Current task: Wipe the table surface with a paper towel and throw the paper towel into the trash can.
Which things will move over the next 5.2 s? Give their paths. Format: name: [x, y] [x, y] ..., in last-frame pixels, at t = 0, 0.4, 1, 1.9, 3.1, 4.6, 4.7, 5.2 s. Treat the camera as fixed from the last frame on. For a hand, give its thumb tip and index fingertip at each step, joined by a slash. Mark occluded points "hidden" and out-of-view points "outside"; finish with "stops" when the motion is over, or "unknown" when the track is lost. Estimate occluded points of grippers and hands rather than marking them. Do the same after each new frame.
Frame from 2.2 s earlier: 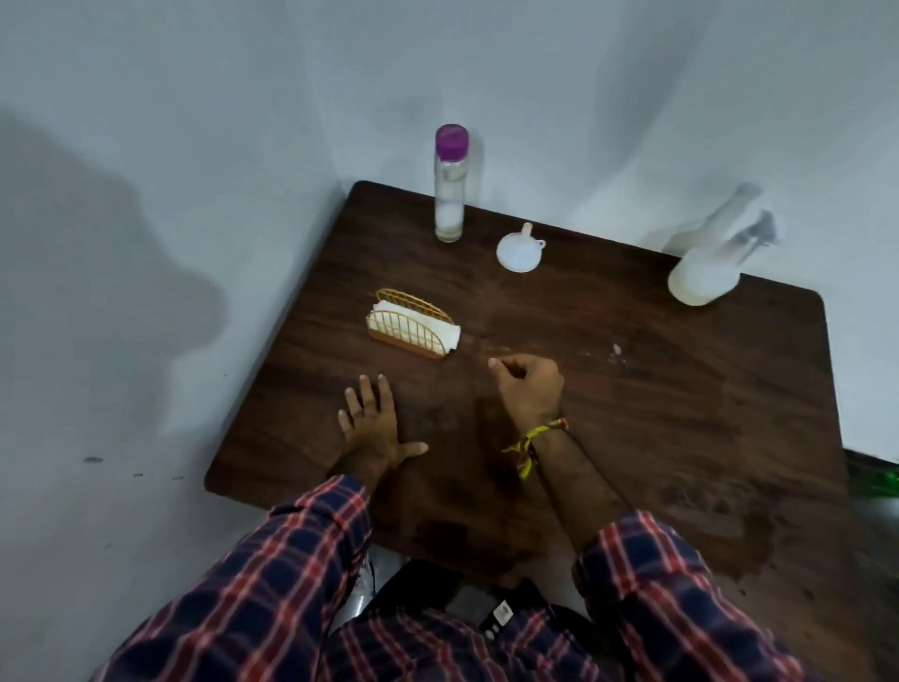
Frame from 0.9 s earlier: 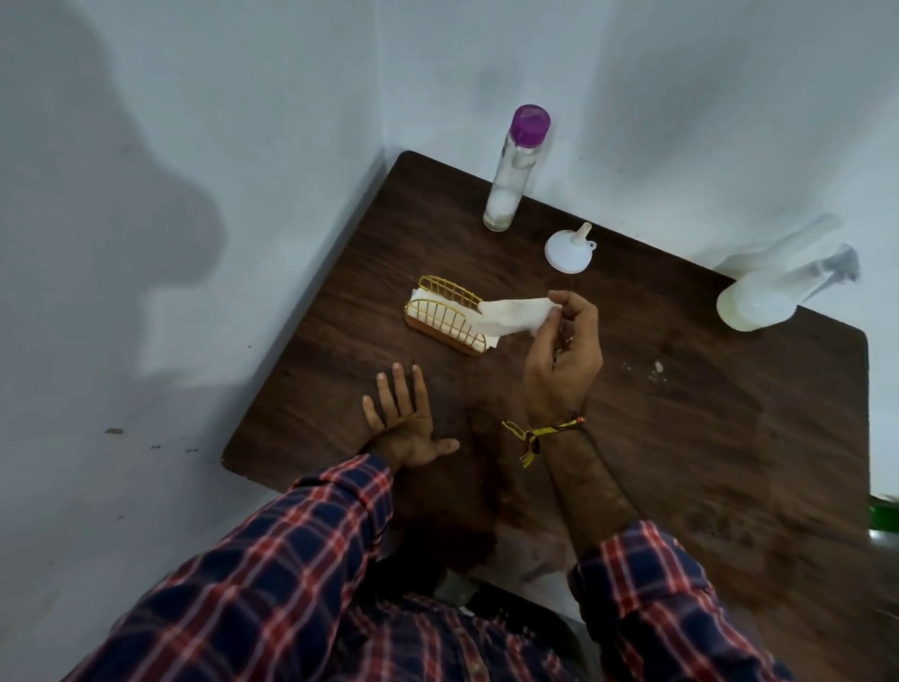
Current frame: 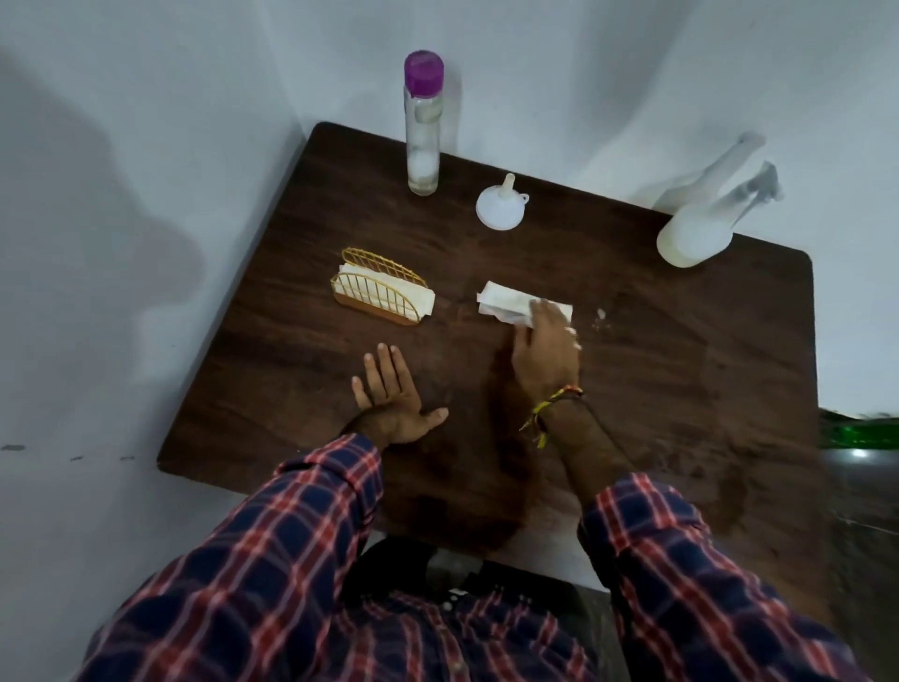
folded white paper towel: [523, 305] [481, 329] [514, 368] [486, 465] [573, 309] [649, 457] [641, 438] [605, 492]
left hand: [449, 413]/[391, 352] [435, 389]/[390, 353] [415, 373]/[403, 382] [452, 427]/[432, 386] [492, 363]/[469, 329] [495, 439]/[481, 392] [492, 454]/[478, 407] [553, 480]/[544, 431]
right hand: [524, 324]/[538, 302] [461, 359]/[475, 331] [490, 391]/[512, 372] [442, 512]/[456, 475] [540, 323]/[555, 316] [595, 464]/[624, 448] [591, 446]/[619, 427] [561, 508]/[575, 486]

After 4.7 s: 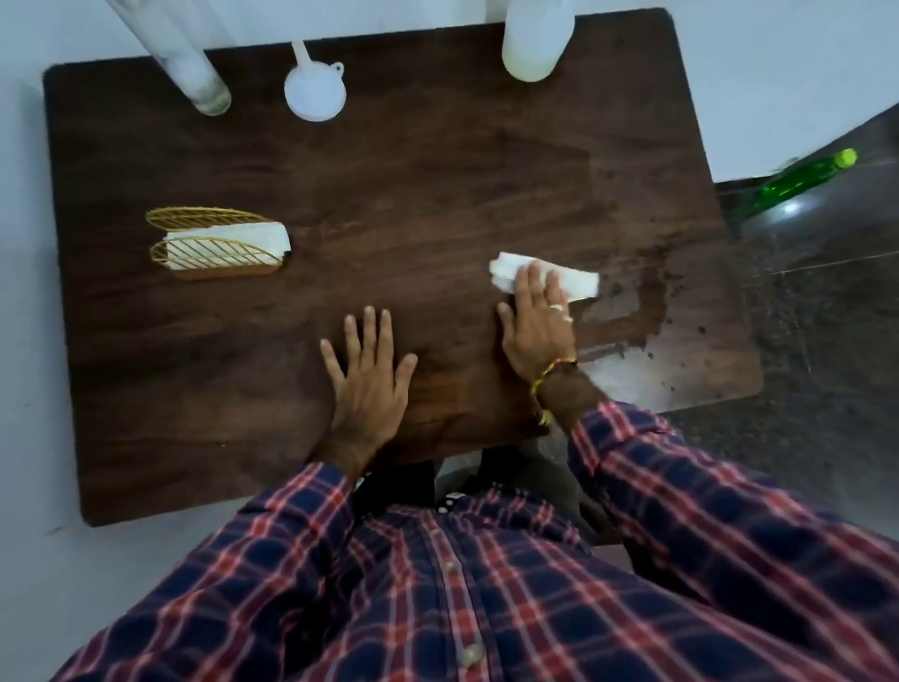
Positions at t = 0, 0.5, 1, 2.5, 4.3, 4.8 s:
folded white paper towel: [544, 278] [525, 344] [585, 288] [562, 275] [745, 178] [733, 180]
left hand: [410, 358]/[383, 320] [475, 356]/[456, 313] [529, 293]/[501, 259] [518, 285]/[487, 255] [721, 160]/[692, 125] [706, 164]/[682, 130]
right hand: [506, 307]/[529, 277] [497, 377]/[508, 351] [561, 326]/[567, 301] [543, 317]/[542, 287] [761, 174]/[758, 176] unknown

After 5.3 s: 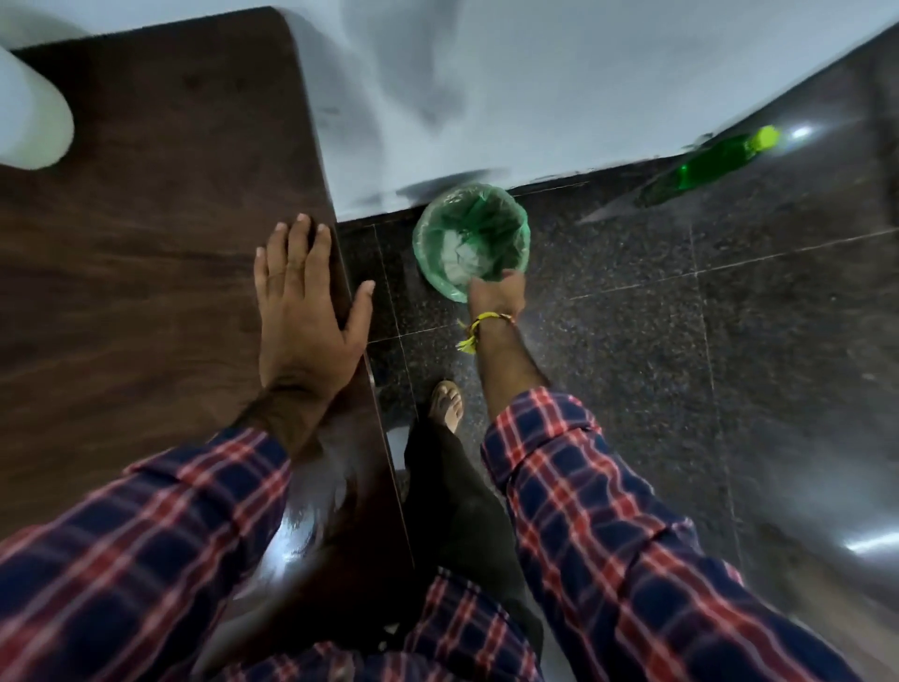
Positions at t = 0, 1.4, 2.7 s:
left hand: [363, 278]/[316, 228] outside outside
right hand: [481, 287]/[500, 276] outside outside

